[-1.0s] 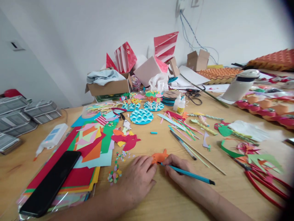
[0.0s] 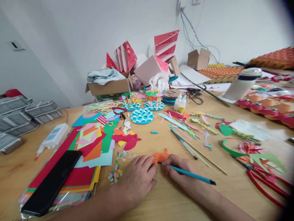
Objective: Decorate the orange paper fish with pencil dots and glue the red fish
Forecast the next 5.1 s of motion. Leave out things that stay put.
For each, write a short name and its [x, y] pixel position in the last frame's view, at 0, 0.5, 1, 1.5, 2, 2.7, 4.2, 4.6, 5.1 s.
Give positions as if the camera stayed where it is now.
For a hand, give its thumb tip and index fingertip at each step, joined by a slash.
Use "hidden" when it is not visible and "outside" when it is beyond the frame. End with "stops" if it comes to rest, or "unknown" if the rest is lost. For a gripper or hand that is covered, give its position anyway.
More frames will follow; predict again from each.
right hand: [169, 167]/[166, 169] [169, 167]/[167, 170] [168, 166]/[167, 169] [168, 166]/[167, 169] [168, 166]/[166, 169] [168, 166]/[165, 169] [167, 161]/[165, 163] [170, 165]/[167, 166] [170, 166]/[166, 167]

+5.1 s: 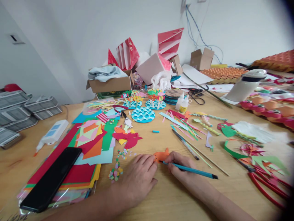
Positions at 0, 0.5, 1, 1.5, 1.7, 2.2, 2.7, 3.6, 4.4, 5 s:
blue marker pen: [189, 169] [188, 170] [189, 166] [186, 164] [185, 165] stops
right hand: [171, 166]/[167, 166] [171, 166]/[167, 166] [170, 160]/[169, 162] [169, 159]/[165, 161] stops

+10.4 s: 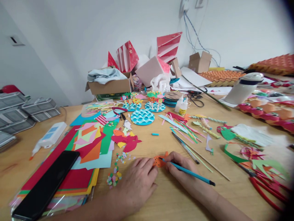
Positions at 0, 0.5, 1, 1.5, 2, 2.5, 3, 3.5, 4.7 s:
left hand: [156, 183]/[157, 172] [156, 183]/[159, 172] [156, 183]/[162, 170] stops

